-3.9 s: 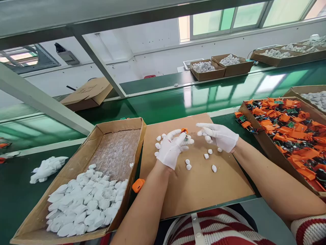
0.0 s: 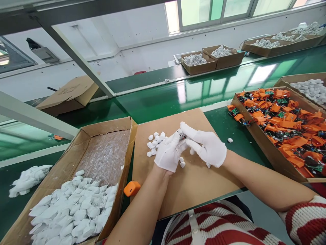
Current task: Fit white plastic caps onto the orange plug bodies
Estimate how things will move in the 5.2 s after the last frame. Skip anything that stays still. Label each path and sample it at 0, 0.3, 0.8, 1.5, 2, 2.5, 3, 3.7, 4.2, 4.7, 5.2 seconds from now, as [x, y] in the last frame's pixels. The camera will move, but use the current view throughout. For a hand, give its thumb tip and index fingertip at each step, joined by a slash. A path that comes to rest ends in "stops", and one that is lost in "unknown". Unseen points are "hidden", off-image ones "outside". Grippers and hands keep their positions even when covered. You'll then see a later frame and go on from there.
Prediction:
orange plug body with circuit board: [183, 135] [182, 136] [186, 142] [184, 135] [184, 127] [187, 141] [191, 142] [187, 140] [189, 138] [186, 137] [184, 142]
left hand: [181, 132]/[184, 128] [179, 132]/[185, 130] [185, 134]/[190, 136] [179, 132]/[184, 129] [179, 130]/[185, 129] [182, 135]/[183, 141] [194, 141]/[193, 143] [186, 139]/[191, 141] [190, 138]/[191, 135] [185, 135]/[190, 133] [183, 135]/[188, 138]
right hand: [189, 141]/[181, 125] [188, 142]/[180, 126] [187, 136]/[182, 130] [186, 141]/[181, 126] [184, 142]/[183, 125] [183, 145]/[180, 131] [184, 149]/[179, 136] [185, 147]/[181, 129] [188, 136]/[183, 128] [183, 150]/[182, 123] [188, 139]/[180, 126]

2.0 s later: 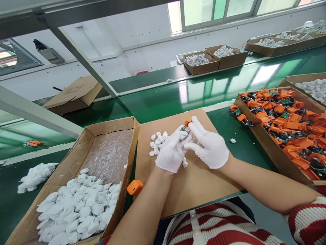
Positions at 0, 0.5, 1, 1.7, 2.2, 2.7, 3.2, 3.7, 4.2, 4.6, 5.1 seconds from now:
orange plug body with circuit board: [186, 127] [190, 141] [194, 142] [190, 140] [192, 138] [189, 137] [187, 142] [187, 140] [188, 142] [193, 136] [189, 143]
left hand: [182, 130]/[188, 129] [184, 135]/[185, 141] [197, 141]/[196, 143] [189, 139]/[194, 141] [193, 138]/[194, 135] [188, 135]/[193, 133] [186, 135]/[191, 138] [186, 136]/[190, 140] [186, 138]/[189, 143] [188, 135]/[194, 138] [187, 134]/[192, 139]
right hand: [187, 141]/[186, 125] [186, 145]/[182, 131] [187, 149]/[182, 136] [188, 147]/[183, 129] [191, 136]/[186, 128] [186, 150]/[185, 123] [191, 139]/[183, 126] [187, 143]/[181, 129] [186, 144]/[179, 134] [184, 150]/[182, 124] [181, 151]/[182, 124]

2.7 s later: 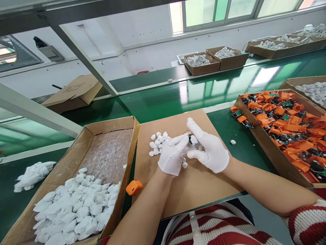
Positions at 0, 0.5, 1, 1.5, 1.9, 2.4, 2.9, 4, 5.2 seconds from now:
left hand: [189, 135]/[194, 134] [187, 136]/[192, 139] [187, 137]/[191, 141] [187, 139]/[190, 144] [189, 135]/[195, 139] [188, 135]/[193, 140] [188, 137]/[189, 142] unknown
right hand: [188, 151]/[186, 123] [192, 140]/[184, 127] [188, 144]/[182, 129] [187, 145]/[180, 134] [184, 151]/[183, 124] [182, 151]/[183, 124] [188, 145]/[184, 135] [186, 149]/[181, 140] [189, 138]/[183, 135]

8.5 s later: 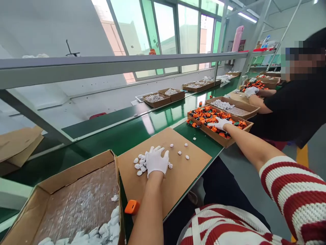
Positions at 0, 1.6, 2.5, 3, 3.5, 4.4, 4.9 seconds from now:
handful of orange plug bodies: hidden hidden hidden [223, 116] [192, 108] [168, 134] [171, 129]
left hand: [166, 152]/[164, 150] [163, 152]/[162, 149] [165, 145]/[164, 144] [154, 146]/[157, 145] unknown

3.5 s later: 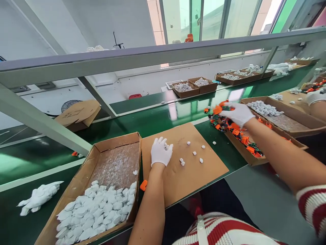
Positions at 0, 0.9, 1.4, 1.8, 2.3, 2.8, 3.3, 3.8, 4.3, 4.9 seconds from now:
handful of orange plug bodies: [220, 110] [187, 131] [191, 128] stops
orange plug body with circuit board: hidden hidden [177, 135] [177, 135] [177, 135] [177, 135] [178, 135] [178, 139] [171, 135] [172, 134]
right hand: [219, 112]/[222, 106] [194, 129]/[193, 123] [182, 140]/[178, 140] [187, 146]/[187, 146] [187, 133]/[184, 135] [200, 118]/[199, 121] [192, 128]/[189, 128] [188, 133]/[186, 136] [186, 139]/[181, 138] [190, 129]/[187, 131]

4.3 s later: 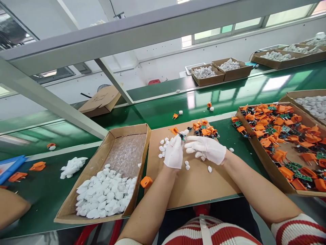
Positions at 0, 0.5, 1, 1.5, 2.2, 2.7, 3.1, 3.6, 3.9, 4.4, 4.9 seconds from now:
orange plug body with circuit board: [178, 133] [180, 133] [179, 135] [187, 140] [194, 147] [189, 138] [189, 140] [181, 137] [184, 138] [192, 141] [195, 145]
white plastic cap: hidden [198, 139] [201, 133] [203, 135] [209, 136] [196, 142] [192, 142] [186, 143] [188, 142] [193, 138] [194, 141]
left hand: [180, 135]/[186, 132] [183, 137]/[187, 133] [181, 136]/[188, 134] [192, 143]/[197, 140] [198, 150]/[203, 147] [188, 139]/[194, 143] [194, 142]/[196, 146] [185, 140]/[186, 140] [186, 139]/[191, 141] [190, 140]/[195, 137] [192, 142]/[195, 137]
right hand: [193, 145]/[188, 141] [200, 132]/[197, 134] [207, 127]/[205, 133] [210, 129]/[207, 136] [218, 128]/[212, 135] [196, 141]/[195, 136] [195, 140]/[191, 140] [191, 151]/[183, 139] [192, 147]/[184, 138] [196, 139]/[194, 135] [197, 141]/[193, 137]

